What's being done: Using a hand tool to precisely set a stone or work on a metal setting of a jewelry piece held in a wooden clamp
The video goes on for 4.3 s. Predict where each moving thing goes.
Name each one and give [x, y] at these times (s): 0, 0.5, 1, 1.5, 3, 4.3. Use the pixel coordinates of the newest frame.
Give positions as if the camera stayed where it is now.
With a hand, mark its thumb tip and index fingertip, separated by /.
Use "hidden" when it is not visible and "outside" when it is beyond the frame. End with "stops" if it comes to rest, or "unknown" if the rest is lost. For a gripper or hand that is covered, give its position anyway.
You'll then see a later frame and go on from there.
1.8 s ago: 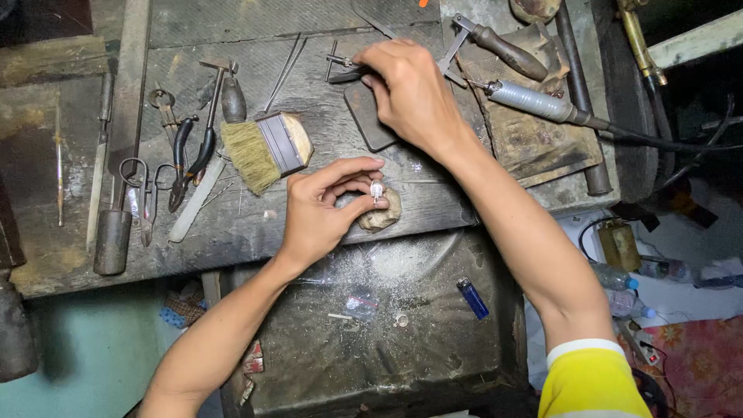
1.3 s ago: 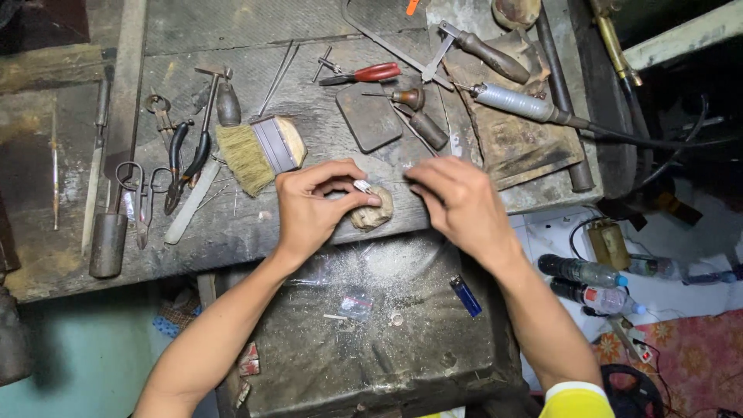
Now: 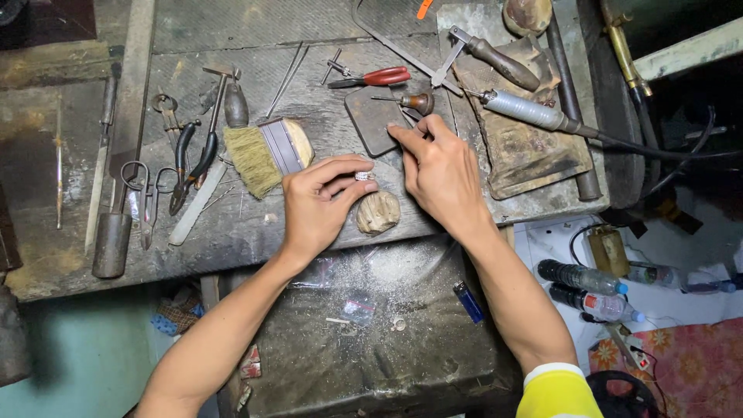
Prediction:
right hand: [409, 145]/[390, 135] [415, 148]/[393, 133] [418, 154]/[398, 136] [449, 194]/[432, 180] [438, 193]/[424, 184] [437, 194]/[424, 188]

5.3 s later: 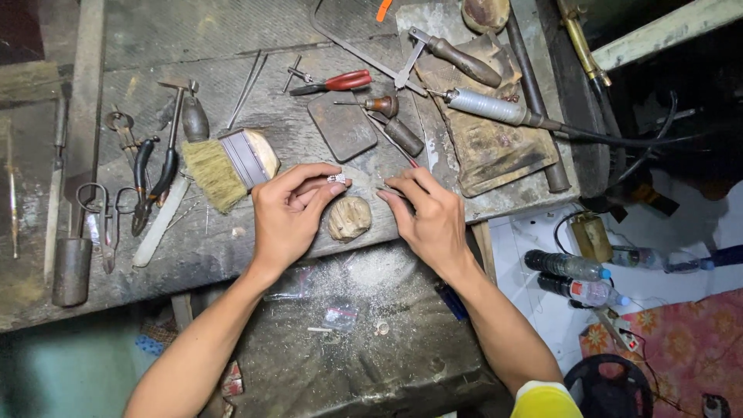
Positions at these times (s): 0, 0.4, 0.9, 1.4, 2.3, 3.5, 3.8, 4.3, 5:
small silver ring: [337, 179] [337, 179] [337, 179] [351, 190] [360, 200] stops
left hand: [339, 184]/[338, 171] [341, 185]/[338, 171] [338, 185]/[337, 172] [353, 196]/[355, 183] [353, 204]/[366, 193] stops
right hand: [381, 192]/[385, 185] [397, 184]/[391, 174] [428, 192]/[415, 179] [421, 195]/[410, 186] [400, 213]/[387, 200] [386, 218]/[371, 207] [386, 219]/[371, 208] [387, 224]/[368, 206] [427, 202]/[417, 186]

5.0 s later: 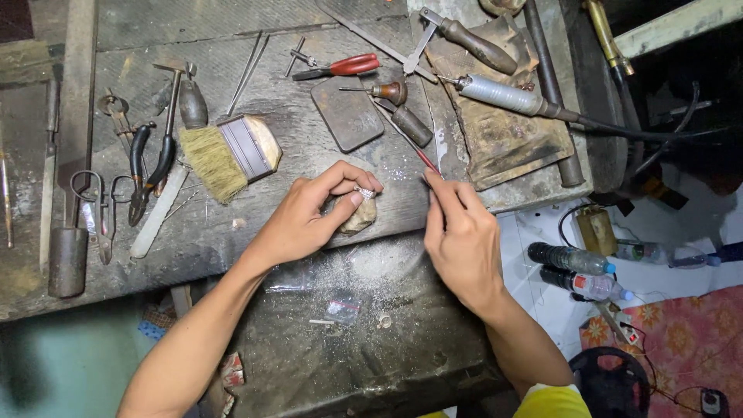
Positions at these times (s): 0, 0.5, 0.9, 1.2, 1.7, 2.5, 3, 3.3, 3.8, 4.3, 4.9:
right hand: [436, 195]/[425, 178] [435, 196]/[423, 181] [433, 192]/[421, 180] [432, 192]/[419, 181] [417, 212]/[403, 197] [391, 215]/[373, 199] [390, 212]/[373, 200] [390, 212]/[373, 200] [390, 215]/[370, 201] [404, 185]/[387, 172] [401, 152]/[378, 136]

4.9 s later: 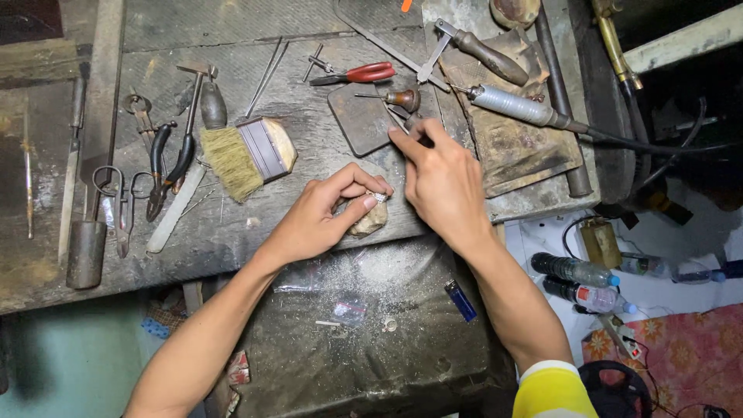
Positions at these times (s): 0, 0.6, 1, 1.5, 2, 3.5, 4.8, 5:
right hand: [413, 157]/[391, 141] [438, 194]/[424, 180] [436, 190]/[422, 181] [434, 199]/[421, 189] [404, 218]/[387, 206] [403, 218]/[382, 206] [444, 181]/[427, 164] [440, 195]/[426, 177]

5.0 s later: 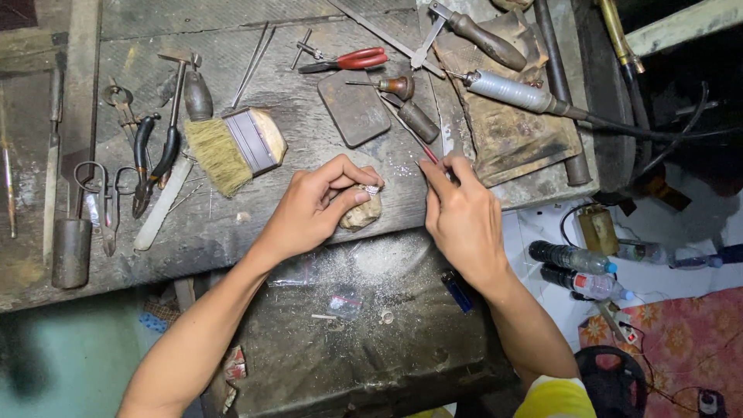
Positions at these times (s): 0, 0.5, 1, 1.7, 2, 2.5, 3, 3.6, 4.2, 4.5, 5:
right hand: [434, 186]/[421, 169] [431, 179]/[416, 164] [432, 181]/[419, 168] [399, 212]/[379, 198] [397, 210]/[378, 196] [398, 209]/[376, 195] [397, 212]/[374, 196] [408, 154]/[392, 139] [428, 154]/[410, 136] [430, 181]/[413, 167] [424, 164]/[410, 151]

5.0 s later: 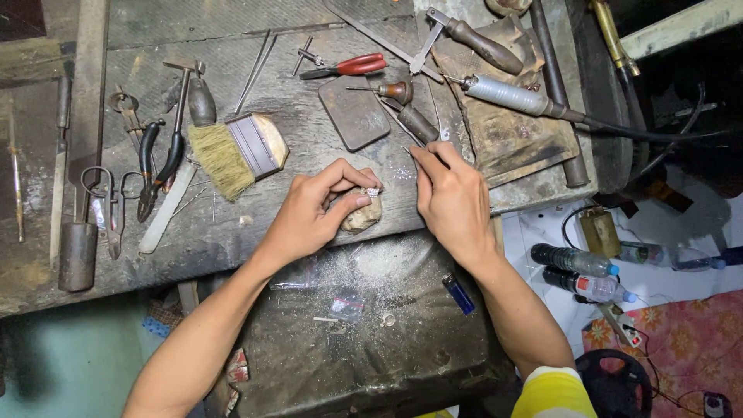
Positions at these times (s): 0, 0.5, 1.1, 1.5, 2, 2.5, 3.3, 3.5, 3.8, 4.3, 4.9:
right hand: [423, 166]/[410, 154] [422, 165]/[409, 155] [411, 201]/[396, 189] [397, 211]/[379, 200] stops

